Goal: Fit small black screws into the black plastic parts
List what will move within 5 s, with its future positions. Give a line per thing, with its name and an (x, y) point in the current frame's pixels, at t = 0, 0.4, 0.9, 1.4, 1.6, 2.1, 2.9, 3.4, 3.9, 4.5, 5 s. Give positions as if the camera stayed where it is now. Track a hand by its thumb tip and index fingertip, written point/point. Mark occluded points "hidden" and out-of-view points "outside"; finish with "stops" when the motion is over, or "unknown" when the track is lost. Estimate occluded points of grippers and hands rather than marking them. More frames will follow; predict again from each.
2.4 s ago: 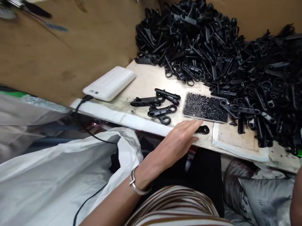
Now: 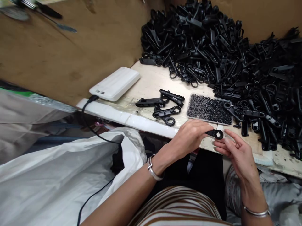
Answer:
left hand: (207, 133)/(213, 133) (197, 121)/(199, 120) (191, 107)/(192, 112) (196, 95)/(198, 100) (194, 100)/(198, 105) (204, 104)/(208, 101) (215, 115)/(212, 106) (217, 118)/(214, 110) (215, 120)/(215, 114) (213, 121)/(216, 116) (210, 120)/(214, 116)
right hand: (225, 137)/(224, 130) (223, 121)/(221, 120) (215, 111)/(213, 113) (219, 112)/(216, 114) (219, 114)/(217, 116) (219, 114)/(219, 114) (217, 114)/(215, 113) (217, 115)/(215, 114) (215, 118)/(214, 116) (216, 116)/(214, 119) (213, 119)/(213, 119)

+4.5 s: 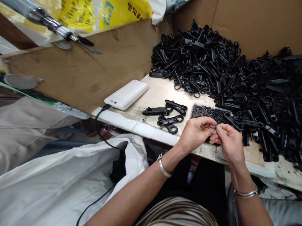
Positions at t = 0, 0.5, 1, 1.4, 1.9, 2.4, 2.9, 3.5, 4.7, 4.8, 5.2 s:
small black screw: (215, 127) (214, 128) (214, 129) (215, 130) (220, 133) (221, 143) (216, 141) (217, 142) hidden hidden hidden
left hand: (214, 131)/(217, 125) (211, 129)/(215, 126) (210, 129)/(216, 128) (212, 129)/(218, 128) (210, 134)/(216, 129) (203, 141)/(208, 143) (204, 142)/(208, 145) (204, 140)/(209, 145) (204, 142)/(209, 147) (204, 142)/(208, 148) (206, 145)/(209, 149)
right hand: (216, 125)/(215, 128) (213, 129)/(213, 129) (214, 131)/(213, 131) (217, 132)/(215, 131) (222, 135)/(221, 136) (224, 145)/(222, 147) (219, 144)/(217, 146) (219, 144)/(218, 150) (221, 143)/(220, 149) (222, 144)/(222, 151) (221, 145)/(216, 146)

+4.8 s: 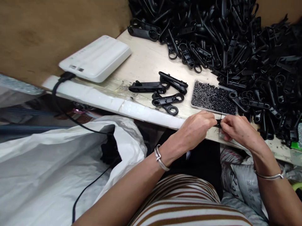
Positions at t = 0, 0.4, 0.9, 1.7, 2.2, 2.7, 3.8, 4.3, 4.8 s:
black plastic part with ring end: (217, 123) (214, 121) (217, 123) (223, 123) (228, 123) (233, 131) (257, 128) outside hidden
left hand: (209, 124)/(212, 130) (212, 127)/(213, 132) (204, 129)/(216, 129) (205, 128)/(225, 127) (205, 130)/(226, 127) (212, 134)/(231, 137) (224, 138)/(244, 139) (165, 102)/(172, 93) (146, 88)/(157, 84)
right hand: (226, 126)/(227, 133) (225, 127)/(219, 128) (224, 124)/(225, 132) (234, 126)/(230, 118) (240, 124)/(232, 117) (246, 130)/(237, 128) (262, 139)/(262, 128) outside unknown

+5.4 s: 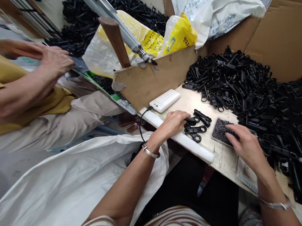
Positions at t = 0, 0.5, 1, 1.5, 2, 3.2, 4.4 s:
black plastic part with ring end: (203, 116) (203, 116) (224, 128) (210, 135) (212, 143) (229, 156) (229, 157)
black plastic part with ring end: (202, 120) (201, 119) (213, 131) (204, 142) (208, 147) (204, 138) (204, 138)
left hand: (187, 121)/(193, 120) (195, 131)/(199, 131) (195, 129)/(198, 130) (195, 127)/(197, 128) (207, 144)/(204, 145) (220, 151)/(222, 157) (221, 155)/(222, 163)
right hand: (229, 134)/(226, 127) (211, 124)/(205, 121) (223, 136)/(222, 126) (211, 148)/(213, 136) (218, 150)/(215, 143) (245, 166)/(241, 158) (237, 164)/(235, 170)

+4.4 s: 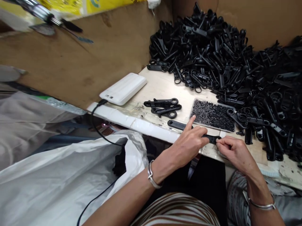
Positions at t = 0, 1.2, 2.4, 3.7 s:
left hand: (201, 138)/(203, 145) (193, 110)/(195, 116) (190, 97)/(194, 102) (201, 109)/(204, 109)
right hand: (218, 143)/(216, 148) (226, 119)/(221, 118) (222, 122)/(221, 126) (220, 118)/(220, 118)

